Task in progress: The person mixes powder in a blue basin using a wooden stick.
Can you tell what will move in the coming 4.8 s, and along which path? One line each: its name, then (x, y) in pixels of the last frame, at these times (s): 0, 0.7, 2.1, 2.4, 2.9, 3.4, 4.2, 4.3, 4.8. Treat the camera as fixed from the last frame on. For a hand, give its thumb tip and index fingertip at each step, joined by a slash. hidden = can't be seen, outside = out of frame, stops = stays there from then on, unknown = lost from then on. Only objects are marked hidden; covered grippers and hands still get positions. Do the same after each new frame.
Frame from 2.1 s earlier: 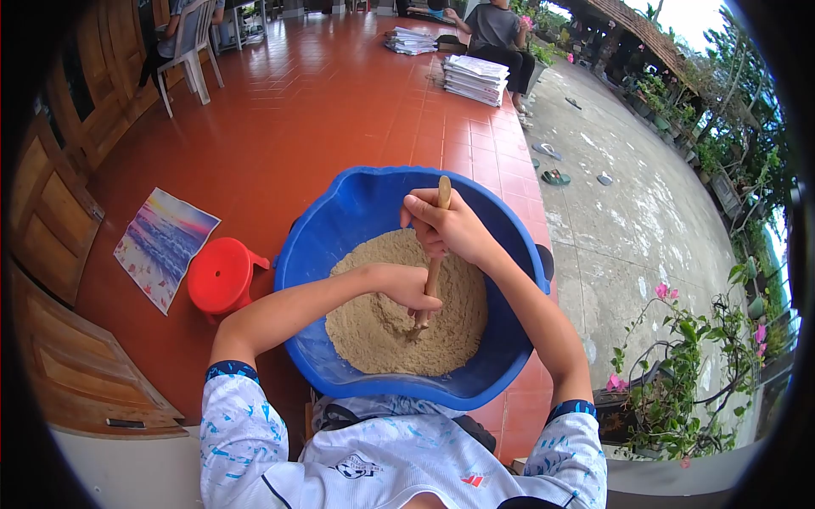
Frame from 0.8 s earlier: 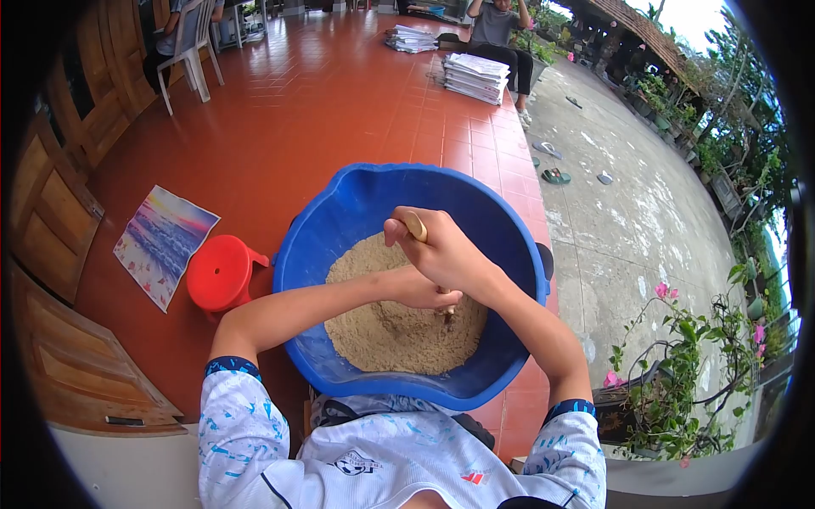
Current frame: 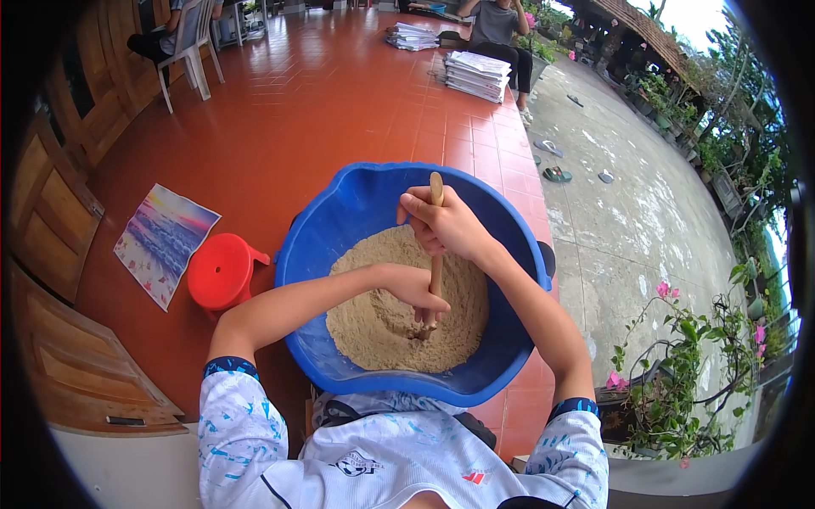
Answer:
wooden stick: (437, 263) (401, 251) (403, 264) (442, 267) (402, 255) (439, 266) (427, 267) (435, 269) (405, 260)
left hand: (446, 310)/(432, 320) (391, 277)/(381, 274) (399, 302)/(390, 305) (452, 314)/(456, 314) (399, 268)/(386, 265) (454, 307)/(451, 315) (431, 314)/(431, 323) (444, 310)/(445, 315) (404, 266)/(399, 264)
right hand: (403, 196)/(406, 224) (384, 218)/(382, 239) (390, 215)/(385, 244) (396, 212)/(399, 235) (380, 232)/(378, 247) (396, 214)/(399, 231) (397, 204)/(396, 231) (398, 211)/(398, 235) (374, 258)/(374, 261)

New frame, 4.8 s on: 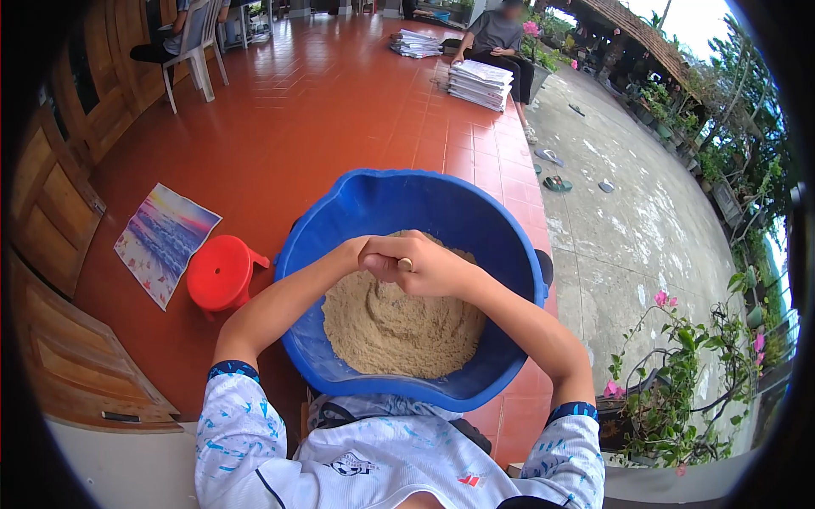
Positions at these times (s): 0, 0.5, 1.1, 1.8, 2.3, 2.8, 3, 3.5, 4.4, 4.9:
wooden stick: (402, 266) (430, 277) (396, 262) (400, 266) (441, 273) (398, 252) (416, 262) (400, 277) (432, 275) (405, 257)
left hand: (402, 271)/(398, 270) (441, 324)/(444, 328) (398, 290)/(387, 288) (404, 276)/(397, 273) (452, 312)/(444, 317) (394, 274)/(386, 272) (409, 309)/(397, 314) (420, 268)/(411, 270) (448, 300)/(436, 309) (396, 273)/(385, 275)
right hand: (372, 262)/(372, 265) (389, 222)/(386, 243) (378, 238)/(371, 250) (368, 263)/(361, 265) (397, 223)/(390, 236) (384, 223)/(377, 235) (400, 203)/(390, 222) (378, 273)/(363, 267) (395, 235)/(385, 239) (396, 210)/(386, 224)

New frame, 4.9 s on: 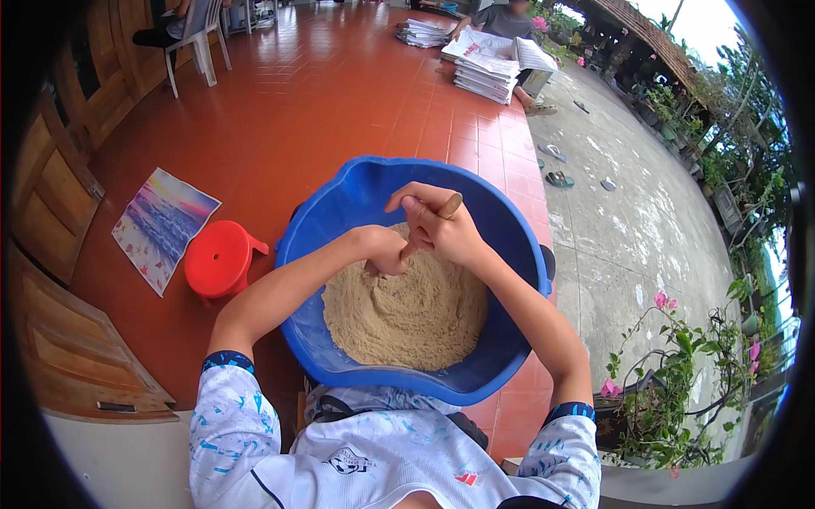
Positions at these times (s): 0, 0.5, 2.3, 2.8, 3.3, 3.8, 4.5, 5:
wooden stick: (410, 247) (402, 269) (412, 260) (390, 253) (426, 231) (438, 238) (442, 255) (443, 253)
left hand: (398, 263)/(387, 265) (451, 281)/(441, 281) (432, 231)/(434, 238) (386, 269)/(379, 266) (426, 269)/(405, 280) (447, 271)/(414, 275) (475, 300)/(451, 311) (464, 290)/(458, 302)
right hand: (404, 199)/(393, 213) (401, 261)/(379, 250) (386, 243)/(385, 240) (344, 222)/(360, 222) (409, 138)/(408, 158) (459, 150)/(445, 163) (413, 185)/(409, 184) (412, 184)/(406, 185)

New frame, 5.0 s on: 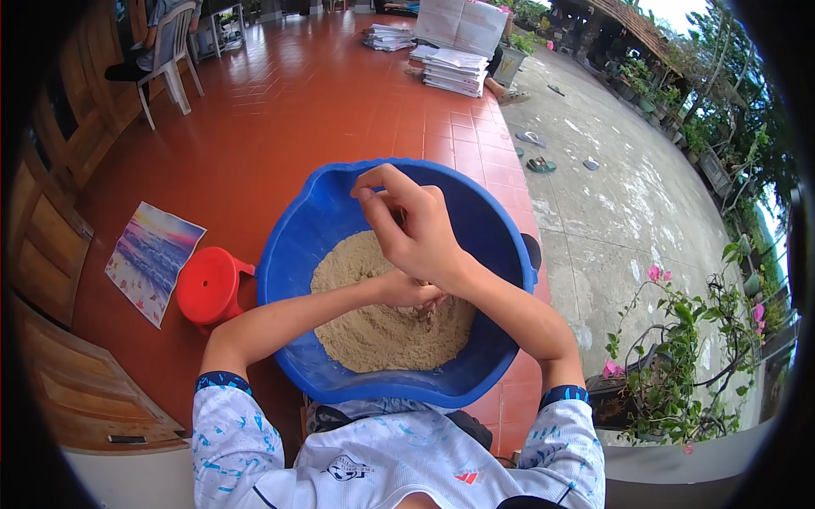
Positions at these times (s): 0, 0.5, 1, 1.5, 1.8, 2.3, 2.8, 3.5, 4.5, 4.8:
wooden stick: (414, 256) (412, 243) (399, 237) (386, 249) (397, 260) (400, 264) (368, 277) (391, 262) (392, 258) (414, 270)
left hand: (445, 290)/(440, 302) (431, 263)/(434, 266) (416, 253)/(422, 230) (405, 284)/(383, 291) (418, 305)/(399, 312) (455, 275)/(447, 290) (408, 271)/(398, 274) (403, 317)/(398, 323) (392, 318)/(395, 327) (444, 294)/(444, 299)
right hand: (368, 193)/(362, 194) (370, 181)/(364, 183) (363, 199)/(357, 198) (358, 202)/(351, 212) (352, 217)/(347, 235) (360, 224)/(348, 224) (332, 274)/(316, 272) (358, 189)/(344, 208) (363, 181)/(352, 198) (358, 218)/(355, 227)

